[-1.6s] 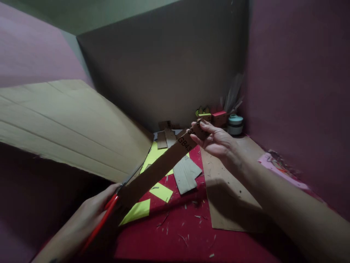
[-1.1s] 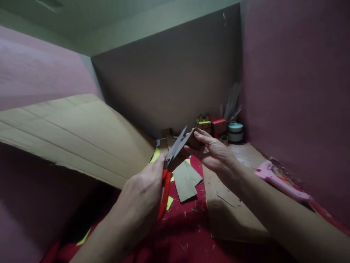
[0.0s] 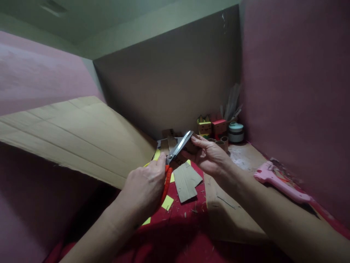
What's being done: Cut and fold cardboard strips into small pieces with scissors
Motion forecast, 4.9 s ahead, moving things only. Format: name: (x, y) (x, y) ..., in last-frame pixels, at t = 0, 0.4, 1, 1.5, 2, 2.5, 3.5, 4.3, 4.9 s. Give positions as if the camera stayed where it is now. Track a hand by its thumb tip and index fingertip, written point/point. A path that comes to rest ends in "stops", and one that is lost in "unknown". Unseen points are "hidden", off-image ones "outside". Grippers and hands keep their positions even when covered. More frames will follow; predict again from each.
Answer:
scissors with red and yellow handles: (169, 160) (166, 156) (174, 153) (174, 154) (174, 156) (174, 159) (173, 165) (154, 163) (151, 163)
printed corrugated cardboard strip: (187, 149) (177, 155) (187, 149) (187, 151) (187, 154) (157, 187) (183, 180) (163, 162) (163, 163)
left hand: (156, 178)/(167, 160) (161, 175)/(167, 158) (169, 174)/(171, 157) (166, 176)/(169, 162) (165, 174)/(167, 167) unknown
right hand: (191, 137)/(193, 134) (192, 137)/(195, 135) (195, 134)/(197, 132) (194, 136)/(196, 133) (193, 137)/(196, 135) (196, 136)/(200, 133) (186, 164)/(187, 161) (164, 206)/(164, 189) (169, 201)/(167, 180)

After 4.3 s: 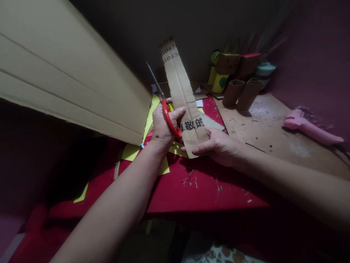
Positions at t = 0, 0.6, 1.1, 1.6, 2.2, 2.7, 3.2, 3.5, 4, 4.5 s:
scissors with red and yellow handles: (164, 102) (160, 98) (162, 96) (161, 92) (167, 97) (174, 94) (173, 97) (173, 99) (167, 100) (169, 114)
printed corrugated cardboard strip: (183, 99) (181, 101) (185, 96) (184, 85) (189, 94) (200, 69) (175, 73) (191, 101) (203, 109) (212, 106)
left hand: (187, 107)/(175, 101) (184, 105)/(173, 96) (186, 105)/(175, 94) (189, 101)/(176, 91) (190, 104)/(181, 95) (191, 96)/(179, 93) unknown
right hand: (192, 153)/(187, 134) (195, 147)/(188, 123) (194, 135)/(189, 132) (203, 132)/(193, 124) (207, 147)/(189, 127) (200, 145)/(191, 115) (194, 149)/(193, 116) (204, 153)/(190, 139) (210, 144)/(197, 128) (217, 136)/(205, 121)

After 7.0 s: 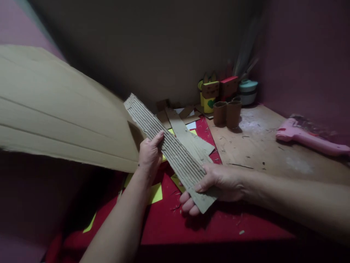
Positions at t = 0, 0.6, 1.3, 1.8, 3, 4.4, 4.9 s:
printed corrugated cardboard strip: (171, 150) (172, 140) (177, 156) (177, 161) (181, 172) (205, 160) (202, 136)
left hand: (166, 133)/(164, 135) (181, 141)/(182, 140) (170, 138)/(173, 134) (167, 138)/(167, 130) (152, 136)/(151, 127) (157, 133)/(162, 128) (173, 136)/(171, 129)
right hand: (198, 195)/(183, 187) (200, 188)/(180, 177) (205, 191)/(182, 191) (199, 191)/(185, 188) (198, 191)/(186, 199) (202, 139)/(190, 171) (197, 146)/(189, 151)

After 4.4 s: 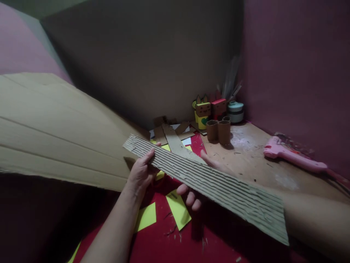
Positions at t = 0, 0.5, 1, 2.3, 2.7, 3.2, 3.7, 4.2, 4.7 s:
printed corrugated cardboard strip: (200, 178) (196, 153) (196, 153) (195, 163) (194, 170) (190, 165) (186, 157) stops
left hand: (154, 150)/(159, 144) (169, 153)/(167, 145) (176, 169)/(174, 151) (193, 180)/(199, 165) (186, 174)/(193, 164) (187, 165)/(190, 171) (187, 162)/(187, 174) stops
right hand: (196, 156)/(185, 190) (192, 163)/(184, 168) (201, 153)/(204, 155) (199, 167)/(188, 151) (198, 162)/(191, 155) (195, 170)/(184, 157) (196, 176)/(182, 159) (197, 177)/(182, 161) (195, 178)/(183, 164)

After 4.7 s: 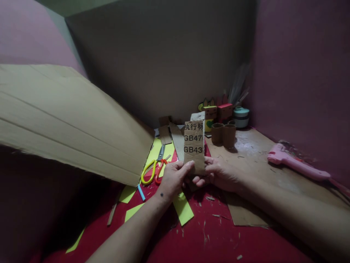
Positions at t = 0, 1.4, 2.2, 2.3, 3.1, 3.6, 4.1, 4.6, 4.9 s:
printed corrugated cardboard strip: (194, 156) (195, 156) (197, 155) (195, 152) (190, 146) (189, 146) (188, 143) stops
left hand: (195, 161)/(194, 173) (194, 165)/(194, 174) (197, 166)/(196, 170) (196, 167)/(196, 171) (194, 163)/(193, 167) (195, 162)/(195, 166) (195, 160)/(193, 167) (195, 159)/(192, 164) (195, 159)/(189, 165)
right hand: (200, 175)/(188, 162) (203, 181)/(189, 163) (203, 175)/(191, 160) (204, 174)/(192, 160) (197, 164)/(202, 162) (195, 162)/(198, 165) (195, 161)/(201, 164) (195, 161)/(205, 160) (194, 162)/(204, 160)

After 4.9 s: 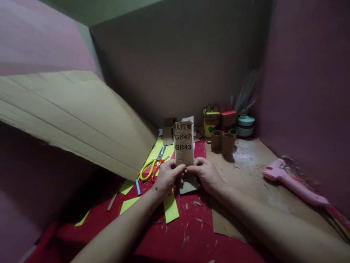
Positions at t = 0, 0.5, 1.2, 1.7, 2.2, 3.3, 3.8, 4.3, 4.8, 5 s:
printed corrugated cardboard strip: (184, 148) (178, 147) (178, 144) (173, 148) (178, 150) (184, 143) (181, 145) (181, 146) (180, 145) (176, 151)
left hand: (187, 165)/(182, 170) (184, 164)/(182, 163) (183, 165)/(177, 170) (177, 155)/(179, 157) (180, 156)/(182, 159) (187, 171)/(180, 177) (186, 170)/(184, 161) (185, 171)/(178, 158) (181, 169)/(180, 162) (179, 167)/(182, 165)
right hand: (186, 168)/(197, 167) (184, 171)/(195, 168) (184, 166)/(195, 168) (183, 173)/(193, 170) (181, 173)/(181, 171) (184, 169)/(186, 166) (184, 171)/(186, 169) (181, 176)/(185, 175) (182, 176)/(184, 174) (181, 180)/(180, 173)

